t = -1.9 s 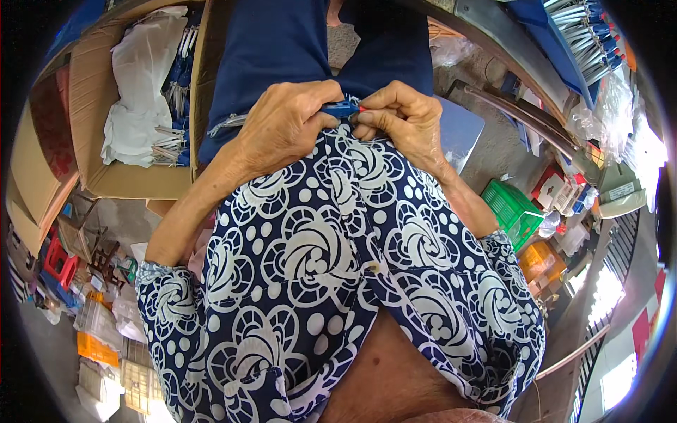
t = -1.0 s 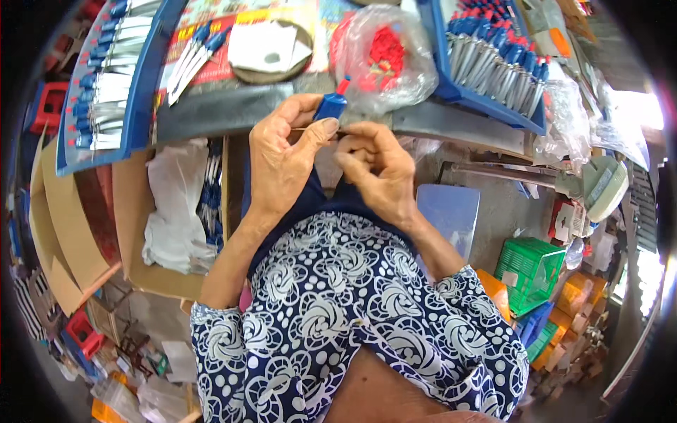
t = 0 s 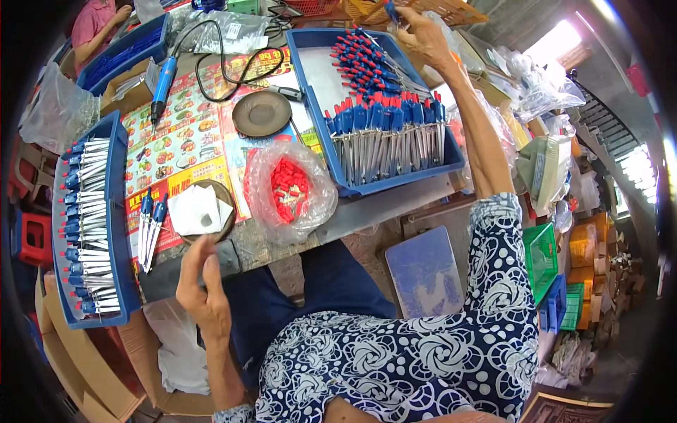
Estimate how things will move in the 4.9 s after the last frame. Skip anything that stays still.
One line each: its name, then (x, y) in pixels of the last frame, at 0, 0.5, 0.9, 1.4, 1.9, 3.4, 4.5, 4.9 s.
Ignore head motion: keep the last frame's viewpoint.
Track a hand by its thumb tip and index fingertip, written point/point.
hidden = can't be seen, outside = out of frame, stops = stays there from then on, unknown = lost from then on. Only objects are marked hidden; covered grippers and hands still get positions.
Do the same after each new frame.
metal drawing compass with blue head: (144, 225) (144, 225) (144, 225) (144, 225) (145, 221) hidden (184, 252) (226, 274)
left hand: (209, 259)/(205, 240) (187, 327)/(185, 319) (191, 337)/(190, 332) (139, 262)/(137, 252) (151, 223)/(133, 204) (184, 215)/(189, 203) (197, 261)/(192, 241) (222, 266)/(234, 253)
right hand: (397, 29)/(395, 11) (384, 45)/(374, 32) (397, 46)/(381, 34) (403, 39)/(396, 28) (432, 77)/(427, 60) (376, 222)/(366, 203) (293, 185)/(290, 179) (289, 192)/(289, 186)

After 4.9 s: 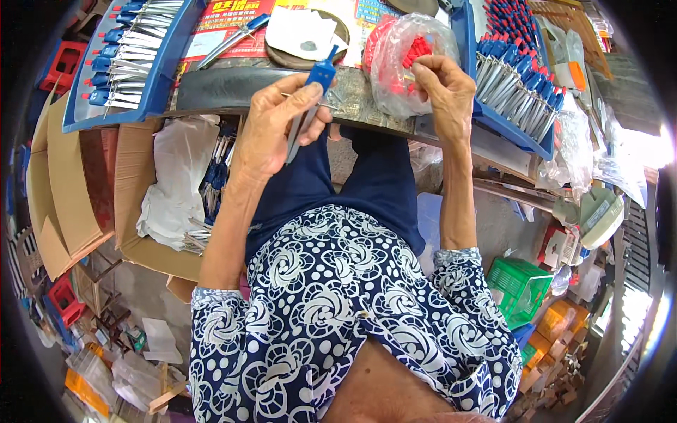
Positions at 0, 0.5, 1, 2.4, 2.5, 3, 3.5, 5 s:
metal drawing compass with blue head: (310, 100) (358, 110) (364, 112) (356, 123) (354, 123) (343, 138) (330, 173) (331, 212)
small red plastic cap: (416, 65) (394, 78) (396, 85) (386, 107) (386, 105) (377, 126) (367, 169) (355, 208)
left hand: (315, 86)/(331, 84) (361, 110)/(363, 110) (366, 116)/(366, 112) (356, 130)/(356, 111) (356, 130)/(356, 110) (341, 143)/(344, 135) (330, 179)/(330, 168) (326, 214)/(330, 208)
right hand: (418, 65)/(418, 62) (409, 76)/(397, 65) (409, 83)/(396, 74) (392, 104)/(387, 96) (391, 105)/(386, 97) (387, 127)/(376, 111) (377, 164)/(369, 160) (358, 214)/(352, 205)

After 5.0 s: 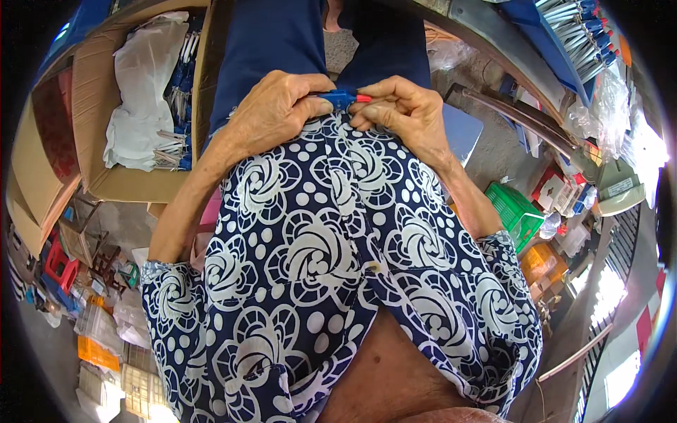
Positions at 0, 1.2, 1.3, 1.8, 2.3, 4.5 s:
metal drawing compass with blue head: (330, 100) outside outside hidden hidden hidden
small red plastic cap: (363, 98) outside hidden hidden hidden hidden
left hand: (323, 104)/(328, 97) outside unknown
right hand: (367, 106)/(359, 94) (378, 4)/outside outside unknown

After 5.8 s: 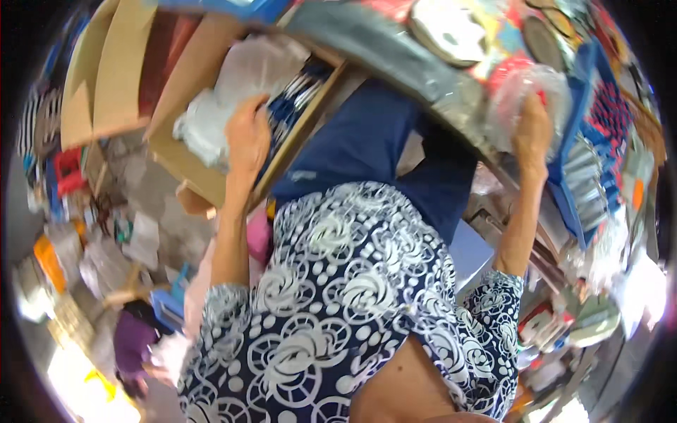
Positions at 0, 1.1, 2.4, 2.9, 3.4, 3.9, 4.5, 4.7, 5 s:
metal drawing compass with blue head: hidden (242, 155) (227, 47) (438, 25) (427, 15) (418, 7) (473, 73) (488, 90) (498, 105)
small red plastic cap: hidden hidden hidden hidden hidden (525, 95) (535, 106) stops
left hand: (260, 110)/(262, 97) (249, 161)/(257, 155) (220, 36)/(218, 19) (452, 15)/(459, 9) (451, 23)/(444, 16) (412, 8)/outside (486, 98)/(476, 80) (500, 114)/(493, 97) (508, 120)/(502, 107)
right hand: (526, 107)/(523, 102) (517, 108)/(529, 97) (517, 108)/(523, 104) (511, 103)/(519, 99) (513, 106)/(521, 103) (524, 99)/(532, 88) (545, 113)/(538, 103) stops

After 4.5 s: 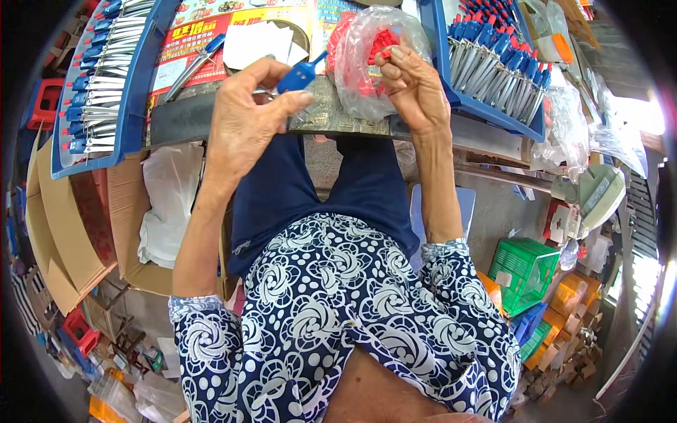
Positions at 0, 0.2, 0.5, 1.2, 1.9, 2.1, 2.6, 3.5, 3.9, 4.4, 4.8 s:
metal drawing compass with blue head: (288, 84) (311, 85) (332, 89) (331, 101) (321, 114) (321, 117) (305, 166) (311, 185) (308, 207) (314, 223) (317, 221)
small red plastic cap: (386, 54) (381, 58) (376, 63) (374, 79) (358, 96) (356, 100) (346, 156) (339, 177) (334, 201) (338, 219) (338, 213)
left hand: (311, 96)/(298, 86) (334, 98)/(324, 86) (346, 97)/(343, 86) (342, 111)/(340, 97) (327, 123)/(325, 105) (325, 124)/(322, 106) (307, 176)/(311, 162) (317, 192)/(319, 181) (310, 213)/(312, 207) (316, 228)/(317, 223) (319, 226)/(322, 221)
right hand: (399, 53)/(388, 49) (397, 54)/(385, 46) (391, 60)/(376, 53) (384, 73)/(373, 66) (362, 92)/(355, 86) (360, 97)/(355, 90) (357, 147)/(342, 148) (348, 167)/(335, 169) (339, 204)/(334, 194) (340, 224)/(338, 222) (337, 220)/(334, 216)

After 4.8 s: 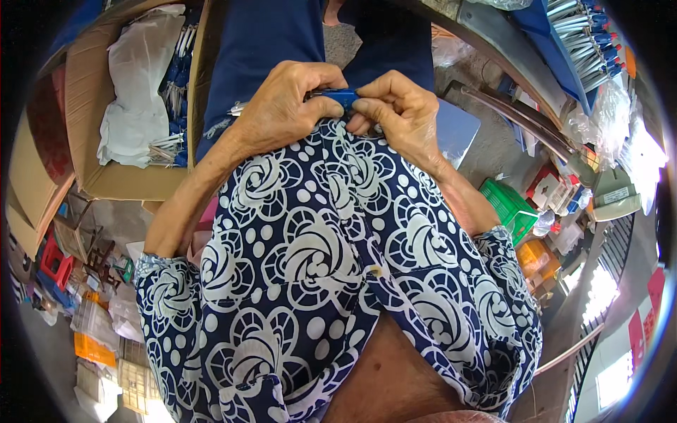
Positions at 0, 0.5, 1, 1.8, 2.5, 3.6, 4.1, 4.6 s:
metal drawing compass with blue head: (329, 98) (327, 90) (319, 61) outside hidden hidden hidden hidden
small red plastic cap: (361, 94) (363, 86) (376, 21) hidden hidden hidden hidden hidden
left hand: (333, 105)/(337, 100) (331, 99)/(336, 92) (358, 44)/(360, 44) unknown
right hand: (358, 103)/(355, 97) (367, 93)/(362, 82) (387, 19)/(375, 17) outside unknown

